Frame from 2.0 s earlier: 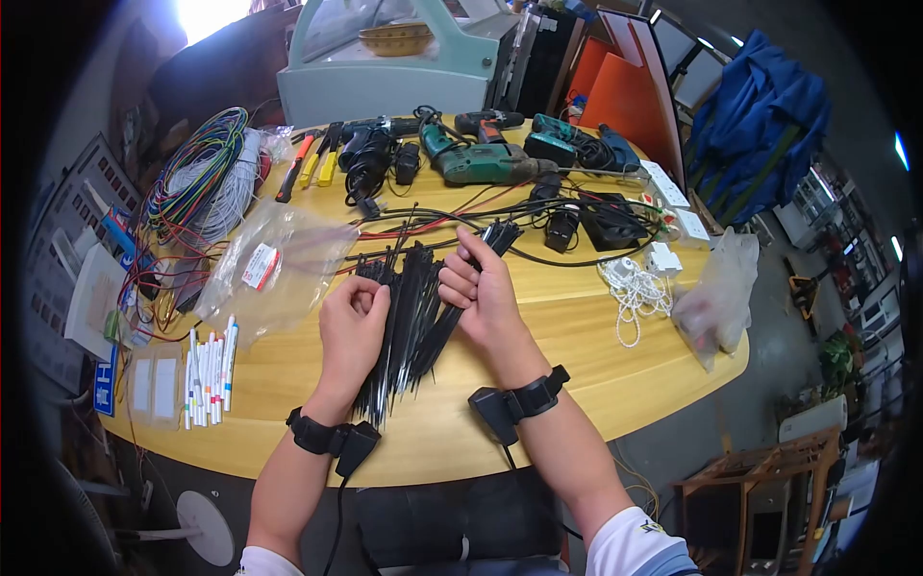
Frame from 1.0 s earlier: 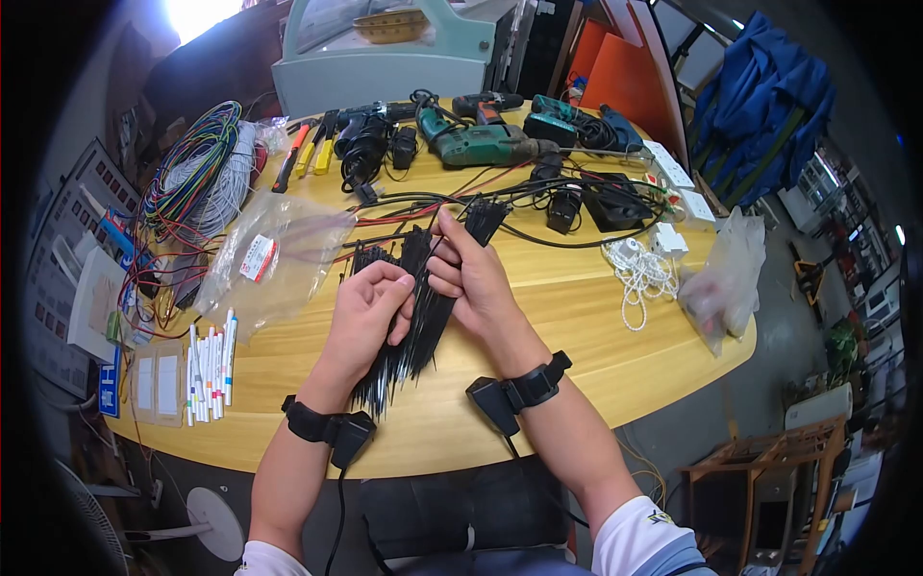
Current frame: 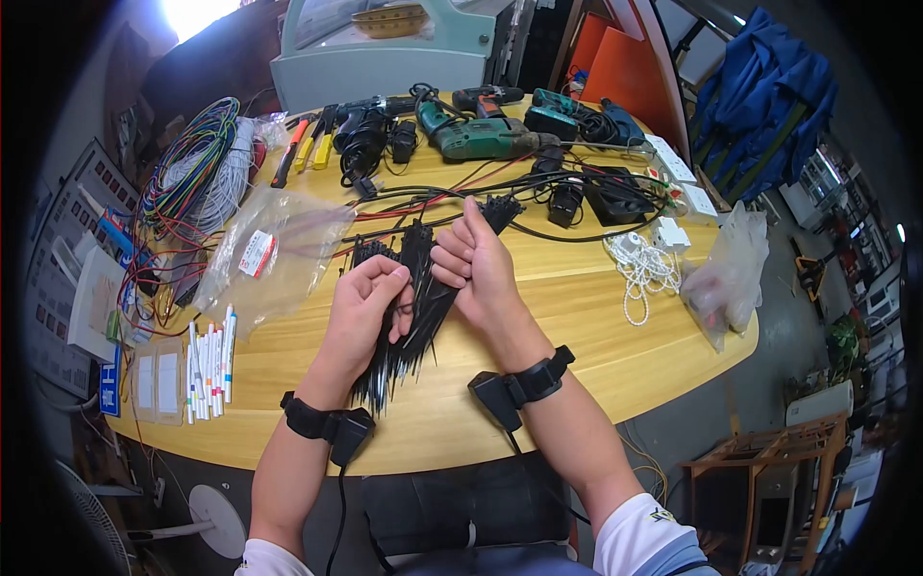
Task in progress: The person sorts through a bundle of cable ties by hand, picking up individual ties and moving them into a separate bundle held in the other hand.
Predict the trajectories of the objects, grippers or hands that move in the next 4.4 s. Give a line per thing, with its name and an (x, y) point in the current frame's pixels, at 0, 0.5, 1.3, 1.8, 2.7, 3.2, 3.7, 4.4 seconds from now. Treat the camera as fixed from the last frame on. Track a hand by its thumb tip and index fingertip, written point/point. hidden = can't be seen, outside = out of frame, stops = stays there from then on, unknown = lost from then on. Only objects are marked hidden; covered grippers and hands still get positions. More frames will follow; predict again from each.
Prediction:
large bundle of black cable ties: (448, 281) (452, 276) (466, 271) (442, 283) (444, 279) (447, 278) stops
left hand: (403, 266)/(405, 282) (413, 274)/(421, 286) (388, 259)/(398, 268) (392, 260)/(398, 256) (398, 264)/(404, 271) (402, 266)/(405, 273) (398, 263)/(403, 274) (427, 285)/(431, 294)
right hand: (473, 197)/(476, 244) (460, 200)/(465, 220) (520, 197)/(498, 235) (415, 229)/(416, 244) (428, 218)/(428, 227) (454, 207)/(458, 231) (484, 195)/(475, 248) (470, 199)/(470, 247)

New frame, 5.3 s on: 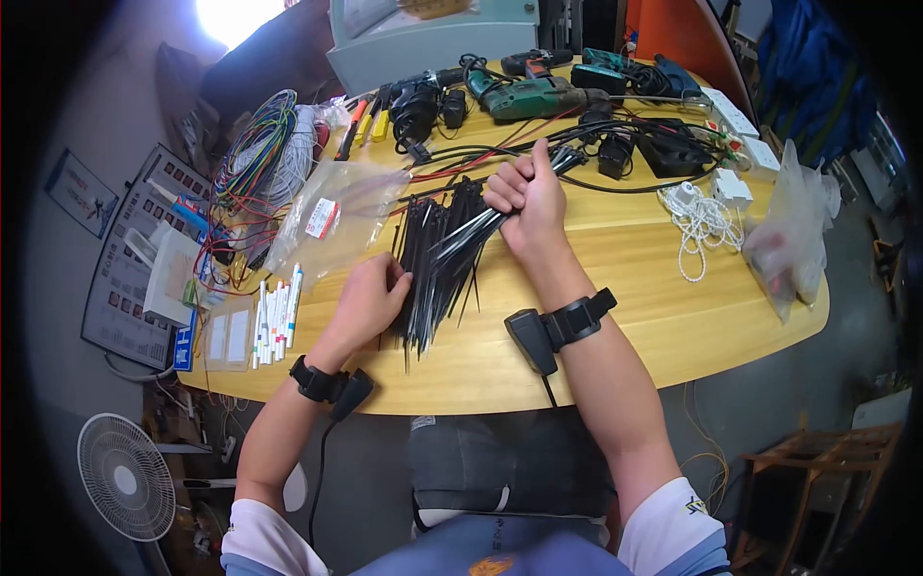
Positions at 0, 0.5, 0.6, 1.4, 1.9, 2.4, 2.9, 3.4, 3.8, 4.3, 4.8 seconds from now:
large bundle of black cable ties: (498, 215) (493, 220) (490, 222) (481, 215) (473, 222) stops
few black cable ties: (398, 259) (376, 251) (378, 257) (442, 196) (448, 221) (453, 224) (447, 223) (451, 226) (457, 224) (458, 230) hidden
left hand: (411, 277)/(396, 281) (372, 256)/(363, 262) (371, 263)/(363, 270) (438, 202)/(443, 215) (443, 223)/(446, 232) (447, 227)/(450, 236) (438, 222)/(442, 232) (457, 234)/(459, 225) (454, 235)/(462, 232) (452, 236)/(457, 236) (453, 235)/(454, 232)
right hand: (548, 138)/(529, 173) (505, 138)/(511, 172) (500, 141)/(508, 173) (460, 155)/(471, 175) (452, 163)/(443, 179) (459, 158)/(466, 190) (454, 162)/(468, 194) (450, 165)/(466, 192) (448, 166)/(462, 193) (444, 170)/(461, 193) (448, 169)/(458, 208)

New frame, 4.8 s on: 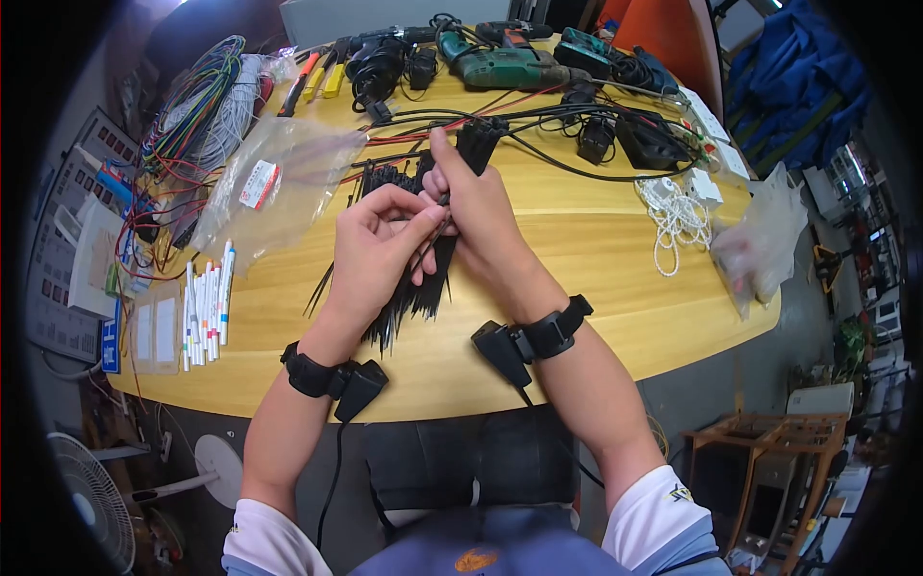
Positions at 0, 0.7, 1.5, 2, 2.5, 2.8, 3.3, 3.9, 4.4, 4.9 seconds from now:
large bundle of black cable ties: (456, 204) (480, 198) (469, 192) (466, 188) (459, 192) (458, 193) (459, 192) (452, 200) (472, 203) (486, 193)
left hand: (438, 214)/(436, 210) (380, 175)/(414, 177) (349, 180)/(410, 177) (338, 180)/(401, 179) (332, 181)/(395, 176) (330, 183)/(392, 177) (316, 179)/(392, 174) (314, 178)/(397, 174) (322, 171)/(406, 172) (387, 213)/(363, 214)
right hand: (438, 133)/(441, 181) (545, 113)/(530, 155) (532, 122)/(499, 153) (539, 118)/(505, 144) (523, 117)/(497, 147) (517, 119)/(493, 151) (520, 120)/(503, 148) (507, 123)/(491, 165) (512, 117)/(509, 170) (534, 119)/(523, 166)

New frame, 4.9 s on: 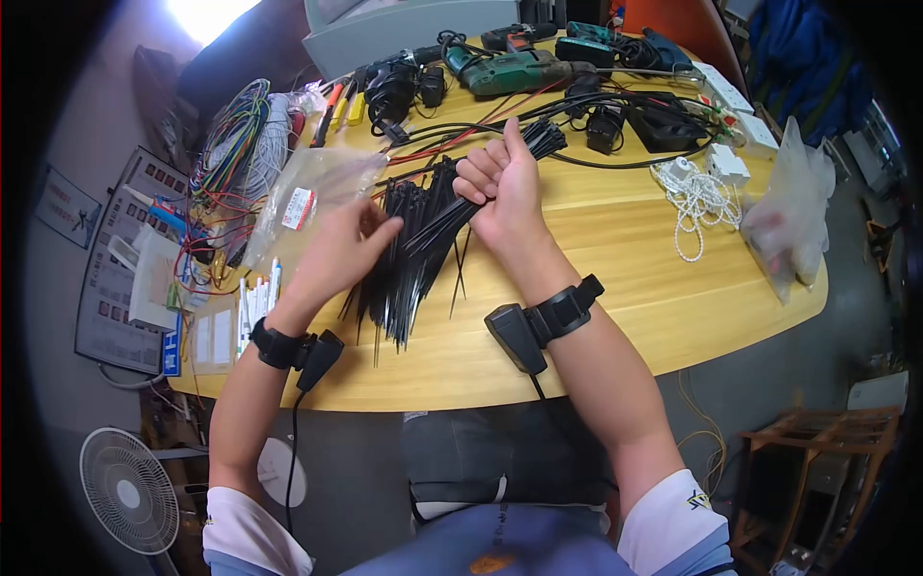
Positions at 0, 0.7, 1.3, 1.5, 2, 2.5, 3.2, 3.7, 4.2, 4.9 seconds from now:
large bundle of black cable ties: (479, 196) (476, 194) (466, 199) (470, 198) (463, 195) (452, 198) (457, 197) (455, 193) (449, 191) (439, 202)
few black cable ties: hidden (357, 220) (409, 193) (424, 192) (412, 200) (406, 198) (409, 196) (411, 199) (411, 202) (397, 221)
left hand: (397, 224)/(378, 227) (353, 226)/(349, 234) (402, 198)/(408, 206) (418, 195)/(422, 205) (409, 208)/(417, 218) (400, 205)/(409, 212) (402, 204)/(407, 209) (403, 206)/(411, 212) (405, 209)/(412, 212) (384, 199)/(395, 200)
right hand: (514, 119)/(509, 165) (486, 120)/(491, 165) (442, 134)/(462, 158) (442, 139)/(454, 153) (421, 151)/(437, 161) (419, 159)/(439, 170) (425, 152)/(432, 162) (420, 156)/(423, 166) (414, 161)/(420, 172) (392, 189)/(401, 198)

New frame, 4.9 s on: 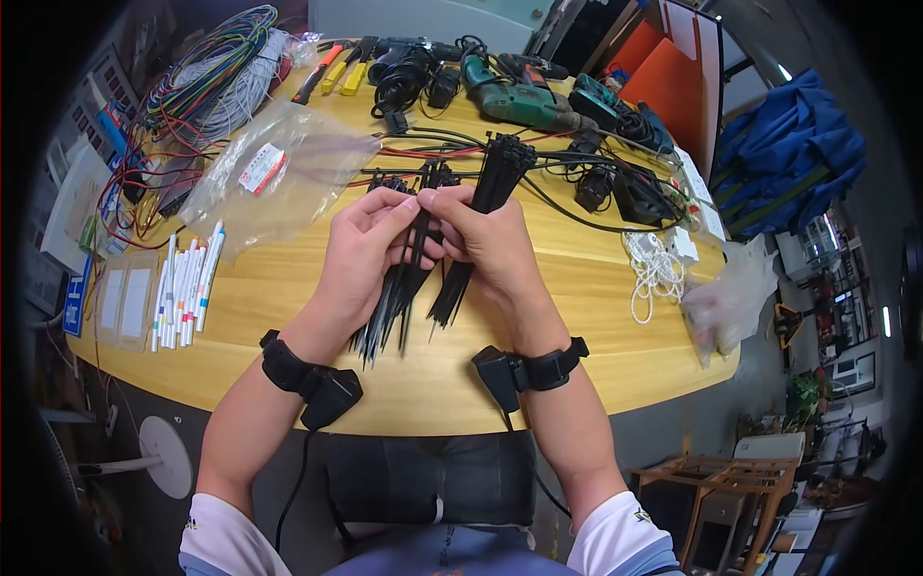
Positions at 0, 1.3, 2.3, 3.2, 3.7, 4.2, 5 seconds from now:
large bundle of black cable ties: (476, 226) (536, 211) (499, 217) (503, 230) (503, 229) (498, 227) (485, 232)
few black cable ties: (420, 230) (461, 221) (469, 223) hidden hidden hidden hidden
few black cable ties: hidden hidden hidden hidden (407, 244) (401, 200) (423, 202)
left hand: (413, 201)/(421, 206) (444, 230)/(457, 240) (452, 237)/(460, 249) (422, 216)/(411, 220) (414, 244)/(403, 242) (403, 204)/(398, 205) (424, 206)/(423, 208)
right hand: (430, 194)/(431, 205) (522, 157)/(533, 174) (499, 155)/(473, 180) (556, 163)/(539, 191) (547, 162)/(541, 192) (519, 159)/(520, 191) (448, 187)/(443, 192)

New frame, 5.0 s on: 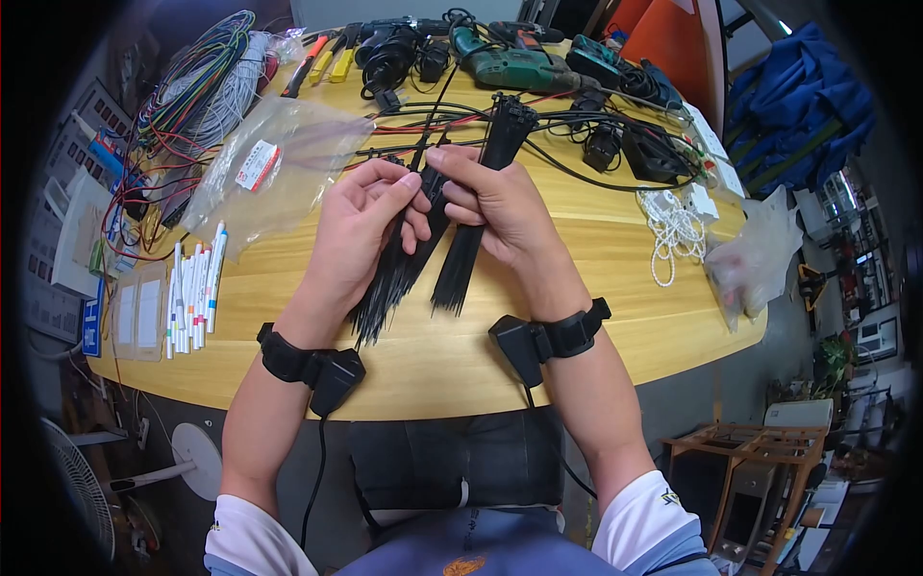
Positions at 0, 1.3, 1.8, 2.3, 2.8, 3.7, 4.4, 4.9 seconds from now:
large bundle of black cable ties: (482, 197) (512, 183) (514, 182) (505, 182) (485, 187) stops
few black cable ties: (412, 173) (438, 180) (440, 180) (430, 187) (416, 190) stops
left hand: (413, 177)/(414, 179) (424, 190)/(427, 189) (427, 192)/(428, 192) (423, 186)/(428, 186) (411, 177)/(419, 177) (415, 179)/(423, 183) stops
right hand: (436, 154)/(433, 160) (491, 122)/(491, 122) (495, 119)/(490, 120) (479, 127)/(484, 132) (445, 146)/(448, 157) (441, 149)/(440, 159) stops

